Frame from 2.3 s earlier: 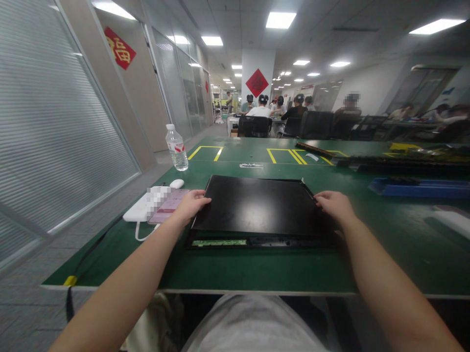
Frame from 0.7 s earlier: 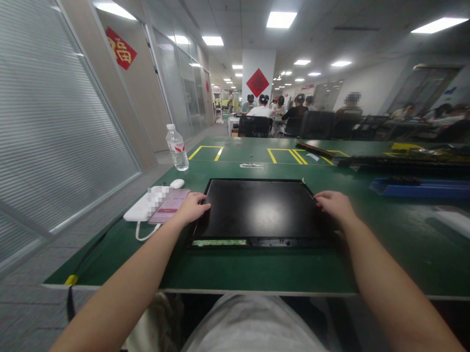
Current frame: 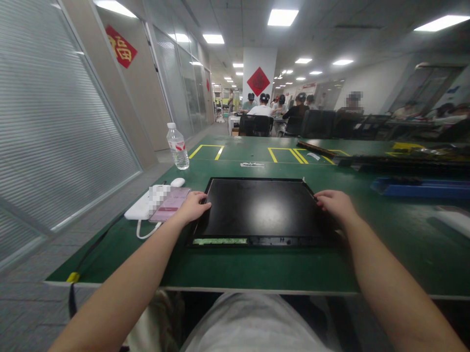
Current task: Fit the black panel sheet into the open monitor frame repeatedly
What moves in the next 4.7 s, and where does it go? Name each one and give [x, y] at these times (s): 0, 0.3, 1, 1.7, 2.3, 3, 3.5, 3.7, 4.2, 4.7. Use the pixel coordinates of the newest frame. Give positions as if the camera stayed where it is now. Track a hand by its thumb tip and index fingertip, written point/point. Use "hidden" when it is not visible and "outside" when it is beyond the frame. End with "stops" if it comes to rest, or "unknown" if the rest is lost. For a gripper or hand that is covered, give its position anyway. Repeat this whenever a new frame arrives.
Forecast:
left hand: [211, 204]/[210, 201] [211, 204]/[210, 199] [218, 228]/[223, 208] [214, 235]/[230, 208] [208, 206]/[217, 200] [200, 206]/[215, 199] [202, 206]/[214, 200] [200, 207]/[213, 199] [197, 210]/[214, 201] [197, 210]/[211, 208]

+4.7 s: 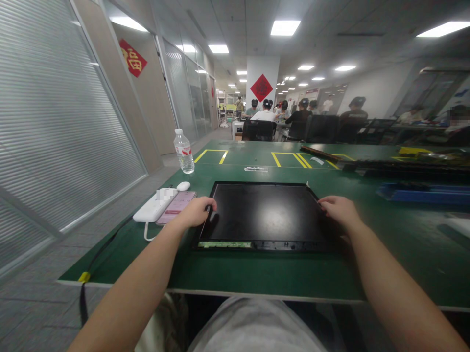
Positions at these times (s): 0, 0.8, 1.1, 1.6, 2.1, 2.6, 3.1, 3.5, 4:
left hand: [202, 213]/[215, 212] [206, 211]/[216, 201] [205, 211]/[217, 201] [210, 203]/[214, 191] [214, 198]/[210, 189] [217, 198]/[216, 192] [212, 202]/[217, 194] [219, 203]/[217, 198] [222, 204]/[218, 196]

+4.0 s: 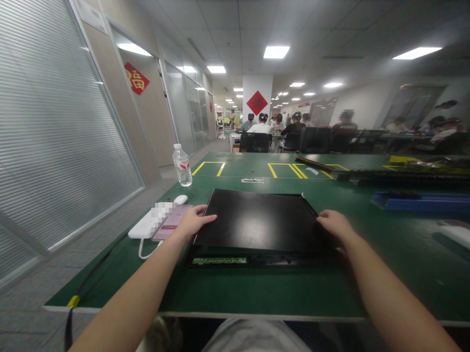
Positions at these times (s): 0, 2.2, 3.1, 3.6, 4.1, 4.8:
black panel sheet: [258, 220] hidden [340, 206] [339, 207] stops
left hand: [219, 218]/[215, 209] [216, 222]/[218, 215] [217, 224]/[219, 218] stops

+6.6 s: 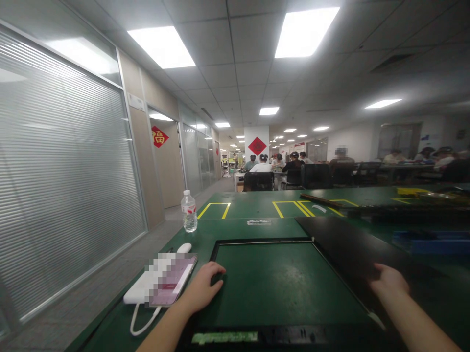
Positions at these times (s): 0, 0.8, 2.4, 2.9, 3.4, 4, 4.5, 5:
black panel sheet: [356, 252] [357, 252] hidden [283, 250] [265, 256] [260, 259] [266, 261] [266, 264]
left hand: [220, 282]/[227, 276] [222, 281]/[227, 276] [211, 250]/[217, 250] [210, 253]/[218, 250] [205, 253]/[211, 240] [207, 254]/[211, 244] [213, 259]/[211, 246] [215, 261]/[212, 249]

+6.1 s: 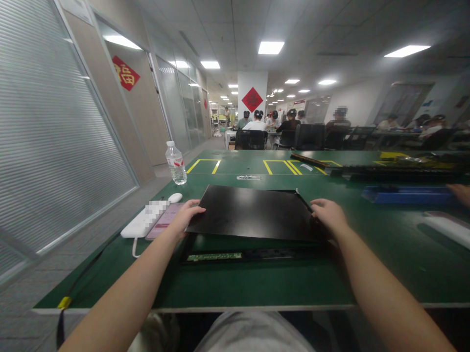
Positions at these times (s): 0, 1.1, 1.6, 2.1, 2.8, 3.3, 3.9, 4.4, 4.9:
left hand: [206, 210]/[203, 203] [208, 213]/[203, 205] [207, 213]/[203, 205] [207, 213]/[203, 206] [210, 213]/[205, 206] [211, 210]/[207, 204] [211, 210]/[205, 204] [209, 216]/[205, 213] [208, 219]/[204, 222]

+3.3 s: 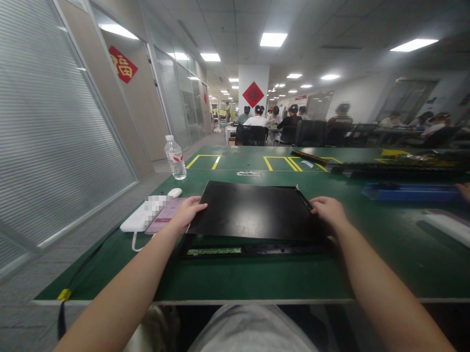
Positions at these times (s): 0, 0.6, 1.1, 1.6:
left hand: [211, 205]/[207, 199] [210, 206]/[205, 199] [208, 211]/[204, 209] [208, 214]/[204, 217]

